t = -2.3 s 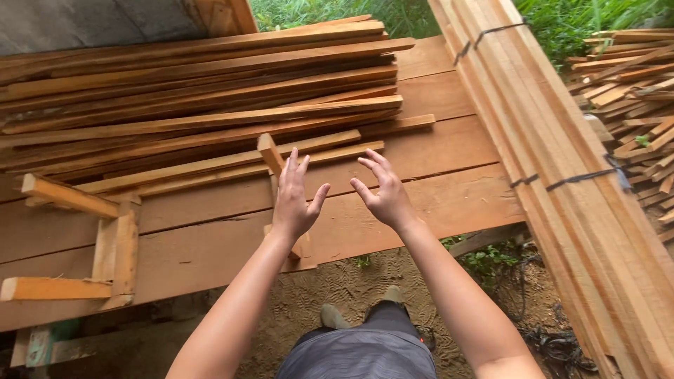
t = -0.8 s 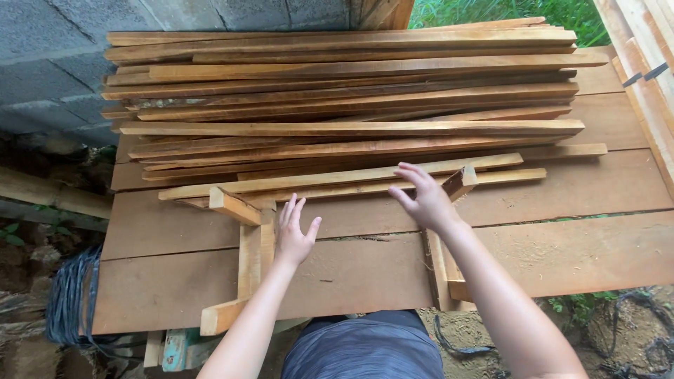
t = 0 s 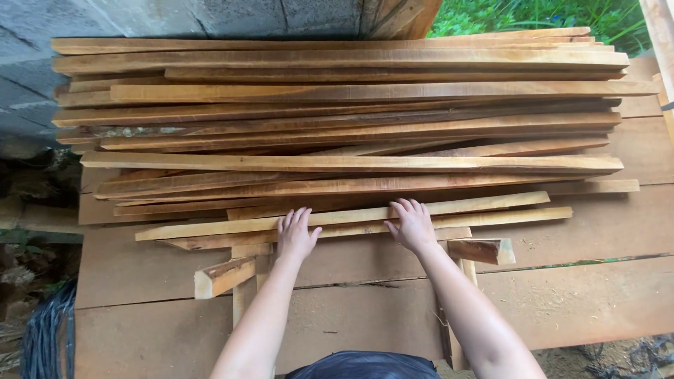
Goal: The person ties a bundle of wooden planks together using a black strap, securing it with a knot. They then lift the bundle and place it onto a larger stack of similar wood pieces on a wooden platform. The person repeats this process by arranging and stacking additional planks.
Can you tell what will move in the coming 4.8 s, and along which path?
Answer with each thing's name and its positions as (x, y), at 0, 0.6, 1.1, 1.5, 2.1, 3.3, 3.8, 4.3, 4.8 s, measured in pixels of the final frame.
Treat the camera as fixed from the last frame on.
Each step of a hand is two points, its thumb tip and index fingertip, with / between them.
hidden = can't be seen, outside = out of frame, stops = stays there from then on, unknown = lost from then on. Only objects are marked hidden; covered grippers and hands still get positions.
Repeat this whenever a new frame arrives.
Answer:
pale wooden plank with one tapered end: (345, 217) (345, 202) (347, 300) (338, 299) (346, 274) (357, 330) (356, 357) (355, 362) (359, 325)
left hand: (320, 229)/(308, 208) (312, 216)/(303, 196) (309, 331)/(299, 304) (315, 319)/(307, 299) (320, 283)/(308, 264) (322, 328)/(312, 310) (332, 344)/(314, 327) (324, 343)/(312, 329) (336, 237)/(326, 227)
right hand: (387, 220)/(394, 199) (401, 213)/(411, 193) (427, 319)/(433, 292) (393, 309)/(400, 288) (383, 281)/(392, 261) (392, 322)/(401, 313) (385, 341)/(399, 328) (383, 340)/(398, 328) (380, 226)/(385, 218)

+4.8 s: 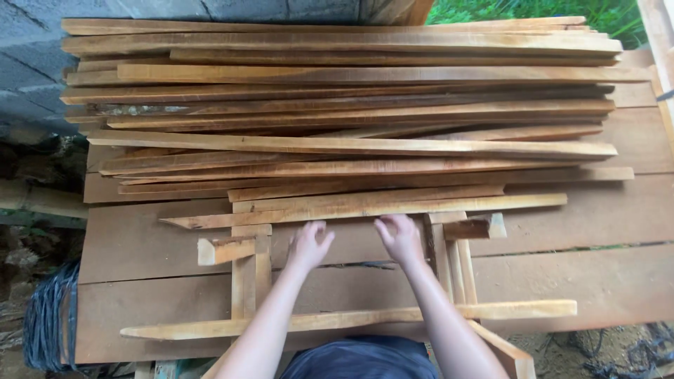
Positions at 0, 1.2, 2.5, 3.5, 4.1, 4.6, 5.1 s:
long pale wooden plank: (353, 145) (351, 235) (357, 297) (355, 306) (353, 310) (353, 307) (348, 304)
left hand: (333, 235)/(323, 225) (302, 253)/(287, 227) (326, 344)/(324, 322) (326, 341)/(312, 304) (326, 345)/(312, 309) (326, 346)/(313, 308) (328, 343)/(311, 303)
right hand: (376, 224)/(382, 217) (416, 248)/(421, 221) (347, 311)/(352, 297) (356, 325)/(383, 317) (355, 332)/(384, 327) (356, 332)/(382, 317) (359, 330)/(372, 311)

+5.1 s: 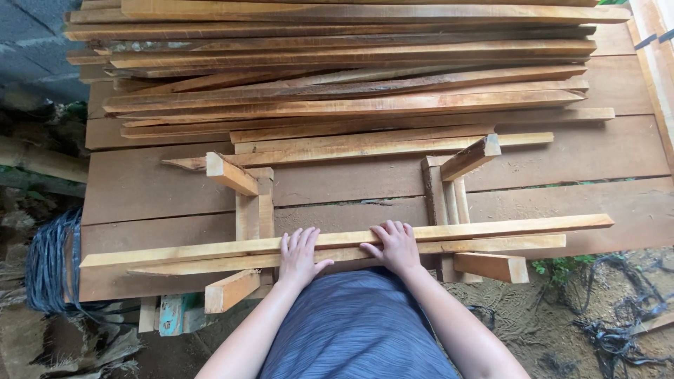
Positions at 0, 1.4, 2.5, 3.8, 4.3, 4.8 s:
reddish-brown plank with two pointed ends: (351, 106) (351, 106) (357, 109) (348, 217) (349, 215) (349, 221)
left hand: (333, 262)/(315, 228) (331, 249)/(311, 231) (315, 102)/(309, 82) (310, 227)/(300, 206) (318, 227)/(305, 207) (320, 238)/(306, 212)
right hand: (362, 246)/(373, 229) (351, 224)/(368, 227) (395, 94)/(404, 81) (373, 223)/(385, 205) stops

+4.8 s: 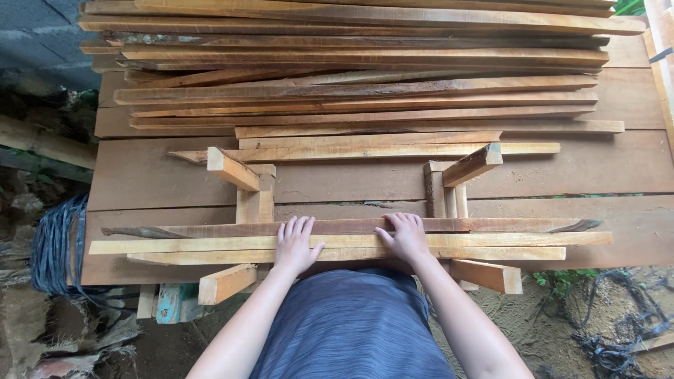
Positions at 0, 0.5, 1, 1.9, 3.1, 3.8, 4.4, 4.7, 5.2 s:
long orange-brown wooden plank: (388, 15) (388, 15) (388, 15) (388, 15) (388, 15) (380, 31) (363, 58) (357, 133) (338, 211)
left hand: (324, 243)/(311, 216) (336, 266)/(331, 239) (337, 265)/(331, 242) (337, 262)/(332, 238) (338, 217)/(327, 224) (309, 38)/(303, 11) (328, 60)/(319, 17) (337, 143)/(324, 113) (318, 221)/(313, 205)
right hand: (377, 230)/(386, 215) (365, 232)/(380, 220) (365, 231)/(379, 220) (352, 238)/(370, 224) (352, 205)/(360, 207) (397, 32)/outside (405, 51)/(405, 32) (367, 141)/(389, 108) (355, 219)/(367, 200)

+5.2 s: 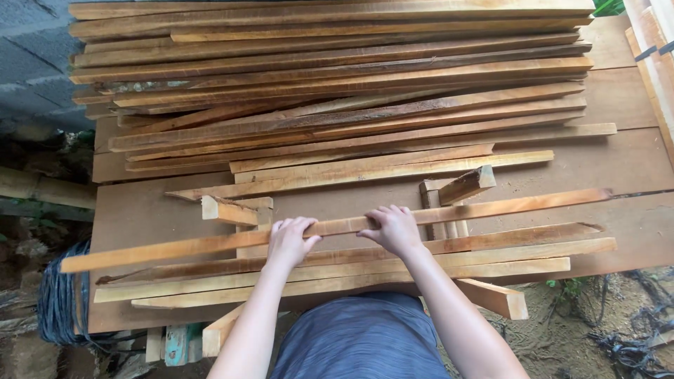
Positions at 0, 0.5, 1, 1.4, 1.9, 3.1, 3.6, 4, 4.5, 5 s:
left hand: (322, 239)/(315, 223) (317, 232)/(307, 214) (339, 284)/(323, 243) (334, 281)/(327, 243) (329, 285)/(326, 245) (334, 285)/(328, 240) stops

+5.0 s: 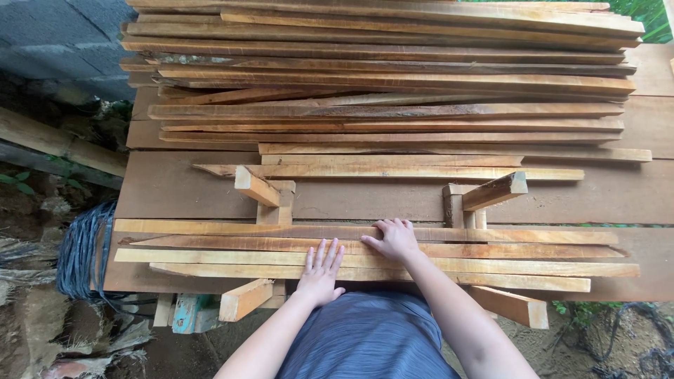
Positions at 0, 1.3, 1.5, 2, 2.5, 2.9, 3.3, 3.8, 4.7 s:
reddish-brown plank with two pointed ends: (371, 247) (365, 247) (366, 247) (367, 249) (364, 233) (370, 233) (372, 223) stops
long orange-brown wooden plank: (364, 233) (356, 231) (356, 231) (356, 231) (356, 231) (356, 231) (356, 231) (369, 260) (375, 288)
right hand: (363, 239)/(375, 226) (371, 254)/(379, 240) (368, 253)/(379, 239) (371, 253)/(380, 241) (369, 246)/(379, 228) (367, 244)/(376, 230) (367, 233)/(371, 215) (364, 254)/(379, 247) (366, 262)/(379, 252)

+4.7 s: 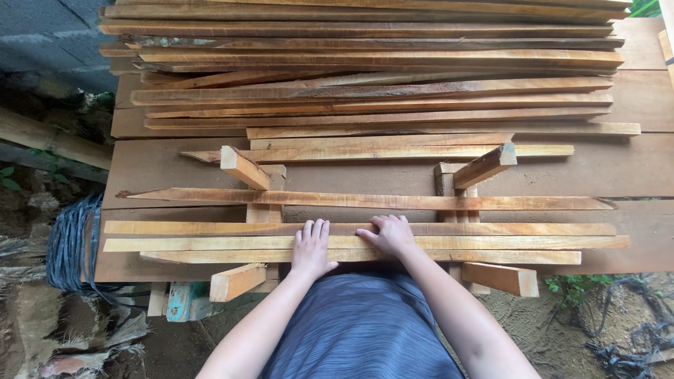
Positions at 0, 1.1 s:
long orange-brown wooden plank: (360, 228) (355, 205)

